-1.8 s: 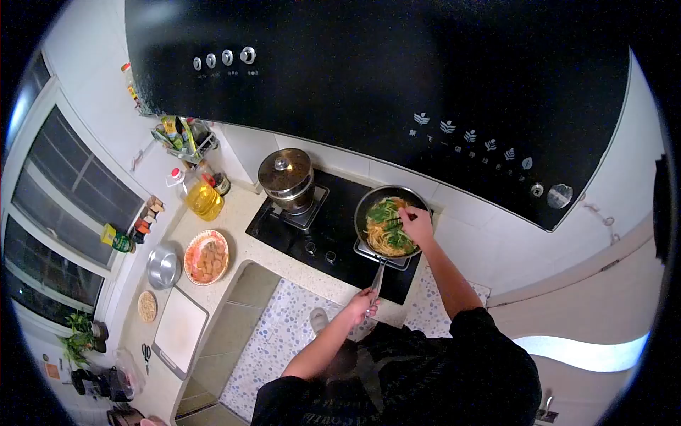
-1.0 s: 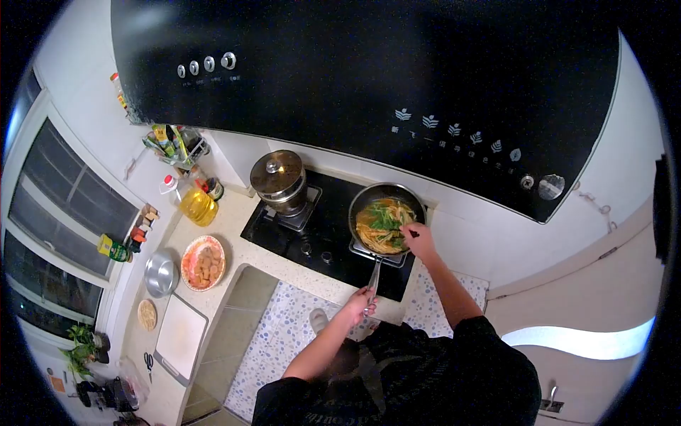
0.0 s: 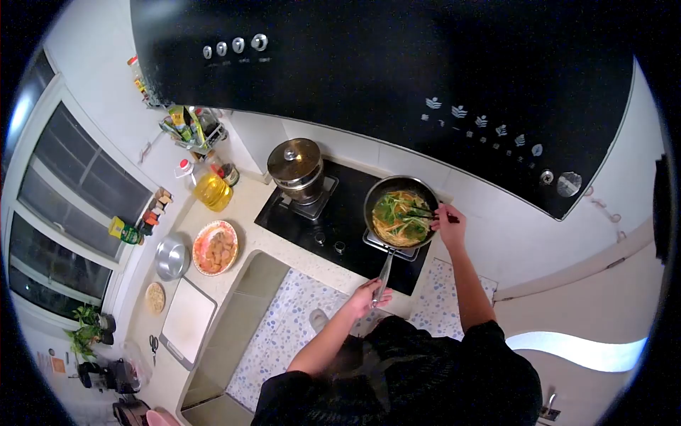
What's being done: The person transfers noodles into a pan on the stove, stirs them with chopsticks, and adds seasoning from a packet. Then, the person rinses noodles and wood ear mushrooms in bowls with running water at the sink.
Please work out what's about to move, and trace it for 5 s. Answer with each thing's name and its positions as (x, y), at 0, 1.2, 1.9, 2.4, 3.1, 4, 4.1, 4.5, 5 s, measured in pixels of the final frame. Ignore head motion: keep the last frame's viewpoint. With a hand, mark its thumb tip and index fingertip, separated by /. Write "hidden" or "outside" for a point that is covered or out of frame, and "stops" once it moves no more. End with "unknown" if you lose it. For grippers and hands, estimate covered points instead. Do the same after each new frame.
pair of dark chopsticks: (431, 216) (193, 256) (183, 256) (182, 254) (340, 240) (399, 194) (407, 185) (438, 191) (439, 201)
small pink bowl of noodles: (155, 298) (155, 298) (155, 298) (154, 283) (305, 256) (358, 236) (357, 234) (335, 233) (335, 225)
handful of pale noodles: hidden hidden hidden hidden hidden (364, 194) (370, 187) (402, 189) (397, 209)
left hand: (379, 282)/(384, 281) (162, 317)/(161, 317) (160, 305)/(158, 304) (155, 300)/(149, 296) (296, 278)/(290, 260) (343, 253)/(341, 237) (342, 251)/(340, 235) (320, 254)/(317, 236) (319, 247)/(318, 230)
right hand: (439, 207)/(436, 211) (208, 246)/(201, 254) (191, 240)/(187, 252) (183, 255)/(186, 256) (301, 264)/(284, 242) (370, 201)/(369, 180) (376, 190)/(375, 169) (408, 188)/(411, 169) (405, 194)/(411, 186)

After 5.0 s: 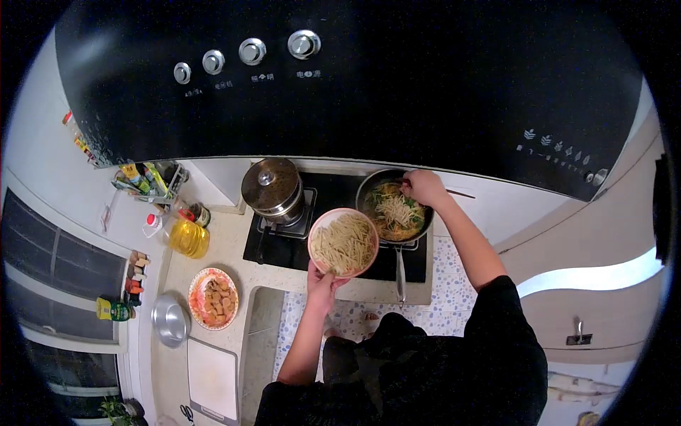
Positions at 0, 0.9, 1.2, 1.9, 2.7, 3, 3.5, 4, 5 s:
pair of dark chopsticks: (438, 190) (444, 195) (440, 198) (438, 206) (420, 243) (418, 244) (422, 198) (427, 178) (397, 250)
small pink bowl of noodles: (343, 243) (360, 240) (359, 242) (355, 247) (360, 238) (361, 241) (361, 246) (325, 261) (336, 254)
handful of pale noodles: hidden hidden hidden hidden (401, 218) (381, 225) (392, 208) (388, 213) (388, 213)
left hand: (334, 270)/(327, 253) (350, 266)/(341, 250) (349, 268)/(340, 251) (345, 272)/(336, 256) (368, 268)/(346, 254) (369, 268)/(349, 255) (364, 270)/(345, 256) (329, 290)/(310, 276) (344, 281)/(325, 266)
right hand: (403, 191)/(407, 181) (417, 197)/(413, 191) (413, 200)/(410, 191) (406, 209)/(409, 205) (371, 258)/(384, 219) (384, 249)/(386, 226) (398, 209)/(399, 190) (396, 177)/(403, 163) (361, 258)/(357, 244)

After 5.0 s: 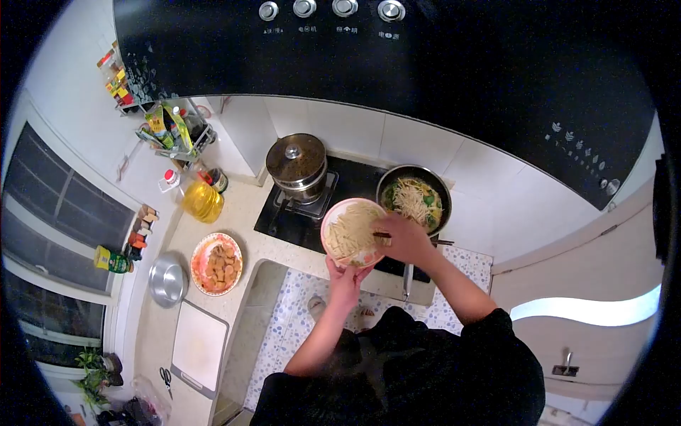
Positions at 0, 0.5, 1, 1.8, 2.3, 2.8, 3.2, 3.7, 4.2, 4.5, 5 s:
pair of dark chopsticks: (415, 239) (404, 232) (422, 223) (464, 203) (435, 183) (291, 278) (222, 307) (215, 300) (337, 273) (442, 245) (436, 205)
small pink bowl of noodles: (354, 233) (383, 236) (392, 236) (350, 239) (303, 270) (226, 343) (194, 343) (191, 336) stops
left hand: (356, 263)/(340, 245) (381, 262)/(366, 246) (389, 260)/(376, 243) (344, 265)/(331, 247) (304, 299)/(290, 284) (241, 363)/(226, 357) (206, 358)/(196, 355) (196, 346)/(190, 343) (233, 327)/(234, 324) (321, 292)/(322, 281) (405, 275)/(407, 274)
right hand: (378, 241)/(376, 226) (365, 255)/(358, 233) (388, 236)/(384, 222) (425, 198)/(429, 184) (422, 173)/(425, 182) (316, 236)/(305, 260) (232, 284)/(229, 302) (225, 285)/(224, 299) (372, 275)/(353, 278) (453, 241)/(447, 245) (434, 201)/(435, 202)

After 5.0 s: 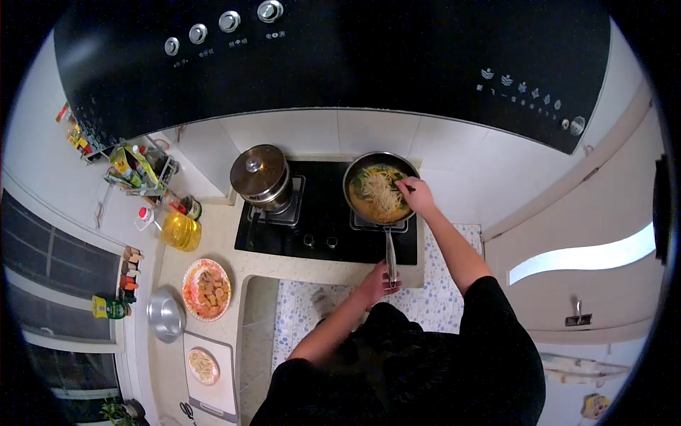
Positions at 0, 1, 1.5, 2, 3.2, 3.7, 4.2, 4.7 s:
pair of dark chopsticks: (402, 186) (400, 180) (404, 180) (406, 177) (377, 189) (374, 182) (396, 179) (399, 190)
left hand: (387, 262)/(390, 261) (394, 269)/(390, 260) (393, 269)/(391, 261) (393, 268)/(391, 262) (393, 274)/(391, 262) stops
right hand: (399, 183)/(401, 183) (401, 172)/(402, 176) (405, 176)/(408, 178) (404, 171)/(407, 173) (377, 178)/(382, 182) (374, 168)/(381, 174) (393, 170)/(397, 175) (397, 183)/(399, 187)

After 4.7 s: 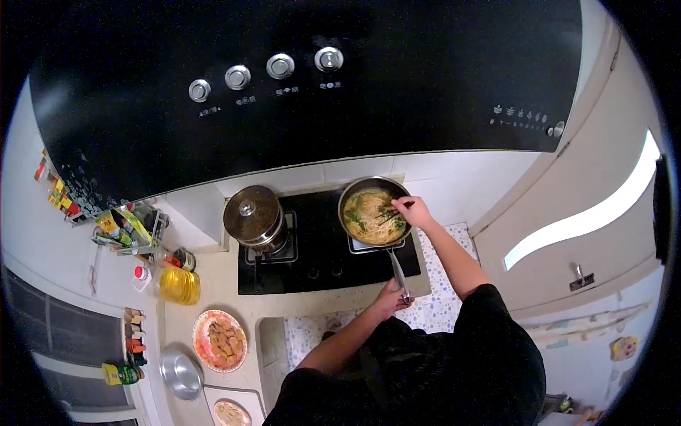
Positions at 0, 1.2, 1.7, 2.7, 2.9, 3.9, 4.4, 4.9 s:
pair of dark chopsticks: (395, 209) (402, 213) (395, 220) (404, 211) (406, 213) outside outside outside
left hand: (404, 288)/(399, 276) (405, 287)/(397, 276) (404, 287)/(398, 275) (402, 289)/(396, 279) (388, 297)/(385, 287) (244, 422)/(246, 420) outside outside
right hand: (393, 202)/(394, 206) (399, 205)/(403, 210) (391, 210)/(392, 214) (399, 200)/(404, 205) (403, 203)/(405, 210) outside/(233, 423) outside outside

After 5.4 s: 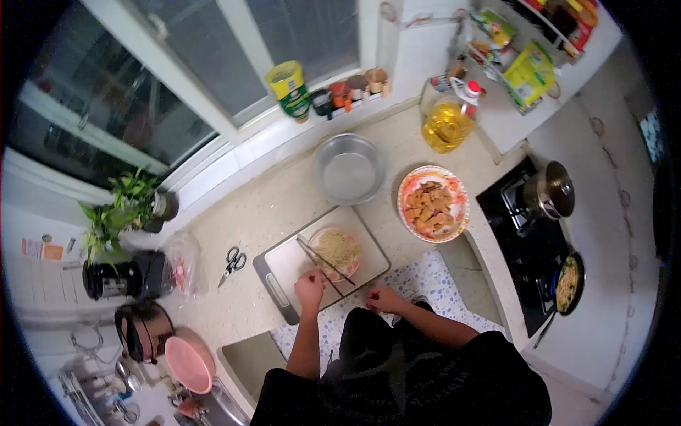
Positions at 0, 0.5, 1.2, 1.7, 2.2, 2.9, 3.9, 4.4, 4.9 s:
yellow-green seasoning pouch: (530, 76) (530, 76) (532, 71) (565, 166) (562, 303) (576, 348) (580, 331) (586, 317) (585, 282)
small white screw cap: hidden hidden hidden (579, 134) (586, 273) (580, 370) (593, 353) (597, 352) (575, 360)
left hand: (318, 268)/(319, 274) (411, 233)/(405, 217) (554, 113)/(541, 86) (565, 184)/(571, 176) (540, 312)/(566, 289) (566, 346)/(563, 347) (582, 334)/(579, 331) (584, 328)/(583, 321) (582, 294)/(580, 285)
right hand: (364, 302)/(369, 302) (445, 292)/(444, 291) (497, 298)/(496, 288) (527, 283)/(533, 270) (558, 309)/(560, 302) (585, 371)/(574, 374) (595, 354)/(591, 353) (595, 353)/(599, 350) (573, 361)/(576, 358)

